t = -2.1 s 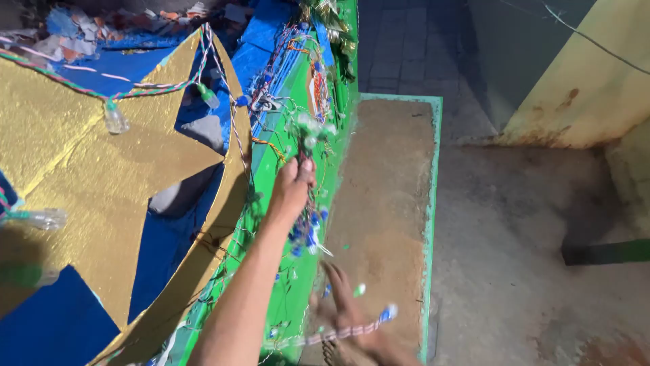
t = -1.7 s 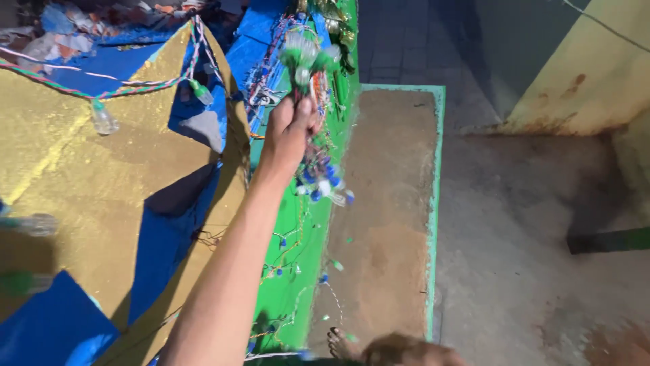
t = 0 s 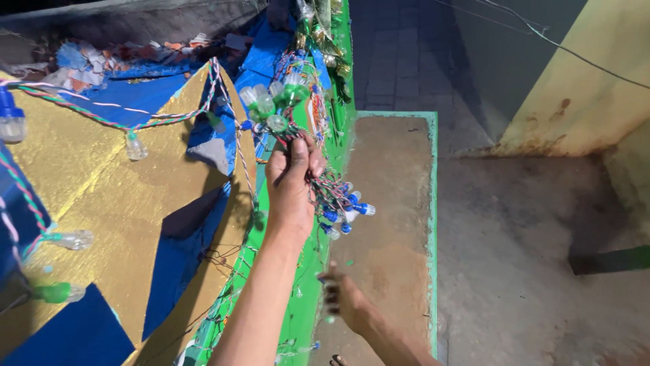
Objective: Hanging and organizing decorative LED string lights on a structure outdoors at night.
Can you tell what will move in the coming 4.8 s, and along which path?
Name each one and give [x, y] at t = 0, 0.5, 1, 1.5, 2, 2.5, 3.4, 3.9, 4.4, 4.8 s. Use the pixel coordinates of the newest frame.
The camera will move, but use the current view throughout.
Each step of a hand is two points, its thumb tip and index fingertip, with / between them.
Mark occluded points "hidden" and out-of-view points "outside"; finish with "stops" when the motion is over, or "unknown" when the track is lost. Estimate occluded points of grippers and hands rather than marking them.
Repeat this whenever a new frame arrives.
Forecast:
bundle of green and blue string lights: [305, 158] [295, 173] [343, 200] [361, 203] [349, 199] [369, 219] [342, 163] [336, 189] [367, 211] [382, 211]
left hand: [299, 139]/[306, 145] [296, 154]/[304, 161] [337, 186]/[344, 183] [362, 197]/[364, 183] [344, 177]/[351, 181] [371, 210]/[377, 211] [338, 142]/[345, 156] [339, 174]/[343, 182] [373, 202]/[373, 196] [384, 206]/[388, 193]
right hand: [337, 267]/[324, 282] [357, 266]/[351, 267] [363, 201]/[368, 203] [359, 189]/[364, 184] [385, 255]/[382, 263] [389, 183]/[392, 179] [344, 283]/[338, 281] [413, 263]/[413, 258] [398, 207]/[402, 214] [388, 188]/[390, 170]

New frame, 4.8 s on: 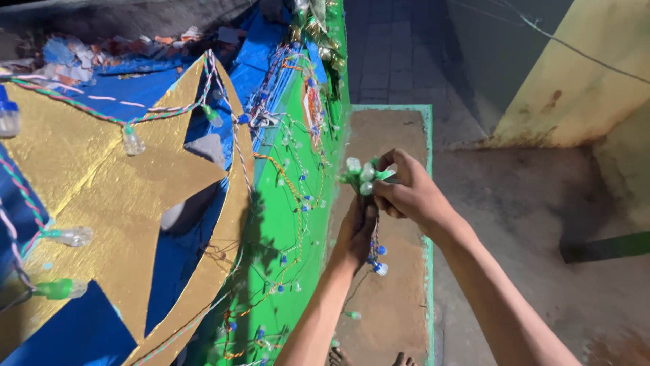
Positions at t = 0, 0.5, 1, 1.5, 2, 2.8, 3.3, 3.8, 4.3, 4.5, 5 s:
bundle of green and blue string lights: [370, 211] [355, 203] [334, 151] [305, 153] [302, 184] [349, 223] [363, 235] [340, 215] [326, 165] [316, 190] [322, 285]
left hand: [373, 206]/[377, 194] [365, 193]/[365, 191] [338, 133]/[340, 138] [308, 132]/[311, 137] [306, 161]/[308, 169] [353, 212]/[358, 209] [367, 219]/[374, 219] [345, 195]/[350, 208] [328, 145]/[333, 164] [319, 182]/[316, 200] [324, 274]/[328, 275]
right hand: [373, 189]/[376, 171] [404, 189]/[408, 169] [349, 298]/[340, 283] [338, 321]/[337, 295] [354, 301]/[349, 305] [364, 219]/[372, 226] [371, 198]/[376, 188] [382, 262]/[379, 258] [340, 327]/[327, 326] [364, 299]/[355, 310] [339, 269]/[339, 274]

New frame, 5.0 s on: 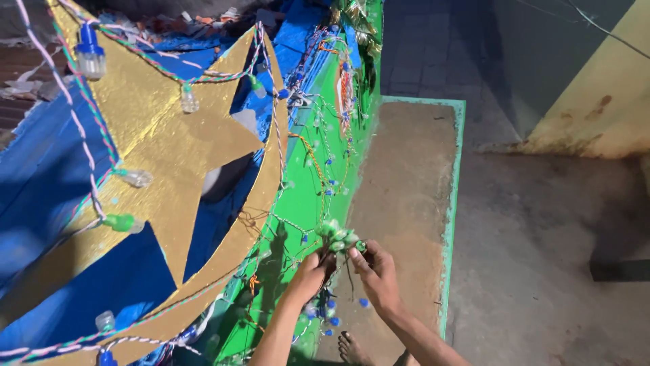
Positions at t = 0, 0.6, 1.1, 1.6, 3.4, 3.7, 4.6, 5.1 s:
bundle of green and blue string lights: [331, 266] [308, 251] [307, 258] [310, 233] [302, 210] [293, 214] [257, 231] [156, 202]
left hand: [333, 256]/[336, 257] [308, 236]/[320, 235] [306, 243]/[313, 253] [308, 220]/[304, 212] unknown
right hand: [350, 253]/[350, 258] [324, 241]/[329, 245] [309, 221]/[322, 233] [298, 239]/[299, 220] [307, 204]/[301, 202] [317, 233]/[309, 224] [268, 251]/[268, 250] [141, 217]/[143, 219]

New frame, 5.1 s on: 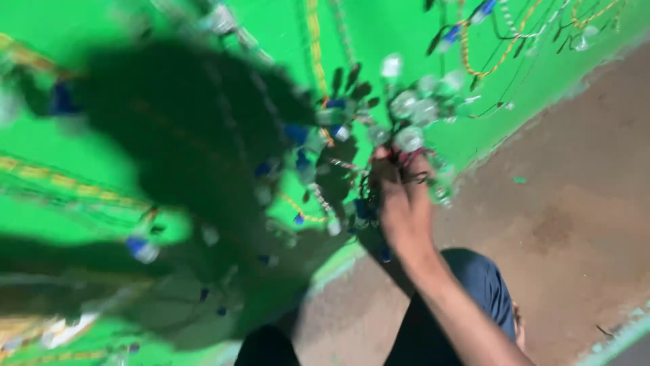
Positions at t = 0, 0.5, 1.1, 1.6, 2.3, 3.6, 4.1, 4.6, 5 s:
bundle of green and blue string lights: [404, 158] [467, 290] [447, 331] [449, 333] [344, 323] [344, 309] [323, 298] [316, 313] [323, 313]
right hand: [383, 162]/[382, 164] [472, 290]/[473, 273] [428, 338]/[431, 337] outside [350, 332]/[340, 311] [367, 317]/[380, 305] outside unknown

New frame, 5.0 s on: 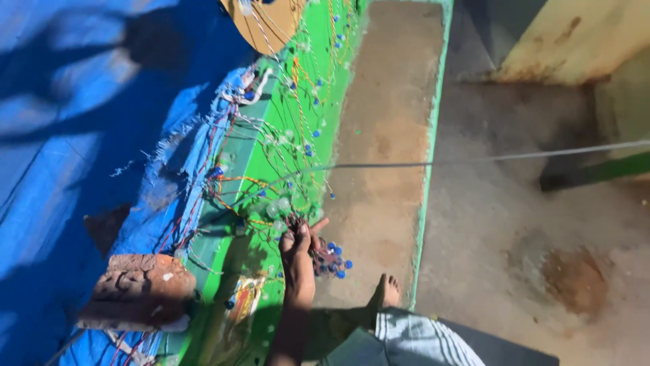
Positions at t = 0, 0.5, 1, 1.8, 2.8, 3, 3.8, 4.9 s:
bundle of green and blue string lights: [307, 239] [309, 232] [308, 235] [288, 209] [301, 213] [298, 218] [211, 335] [234, 260]
left hand: [304, 224]/[312, 235] [308, 220]/[312, 228] [307, 220]/[311, 227] [285, 191]/[285, 187] [304, 198]/[295, 190] [298, 202]/[298, 197] [196, 350]/[218, 344] [223, 251]/[235, 250]
right hand: [534, 211]/[529, 194] [628, 207]/[590, 177] [505, 196]/[466, 162] [282, 217]/[273, 191] [292, 221]/[283, 211] [292, 228]/[286, 216] [300, 237]/[286, 221] [298, 228]/[282, 210]

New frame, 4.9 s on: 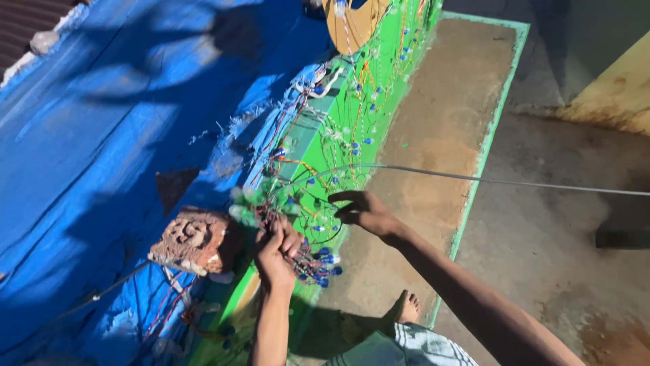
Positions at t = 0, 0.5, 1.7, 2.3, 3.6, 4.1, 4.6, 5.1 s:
bundle of green and blue string lights: [284, 236] [289, 220] [292, 189] [285, 193] [282, 194] [281, 190] [282, 179] [282, 181]
left hand: [277, 226]/[286, 228] [286, 209]/[289, 211] [294, 169]/[290, 174] [286, 172]/[279, 170] [292, 174]/[278, 175] [285, 174]/[272, 172] [280, 169]/[276, 162] [286, 171]/[275, 156]
right hand: [342, 221]/[330, 201] [333, 194]/[326, 186] [297, 173]/[290, 162] [296, 175]/[296, 171] [295, 177]/[291, 167] [292, 175]/[289, 167] [297, 166]/[291, 163] [297, 169]/[291, 162]

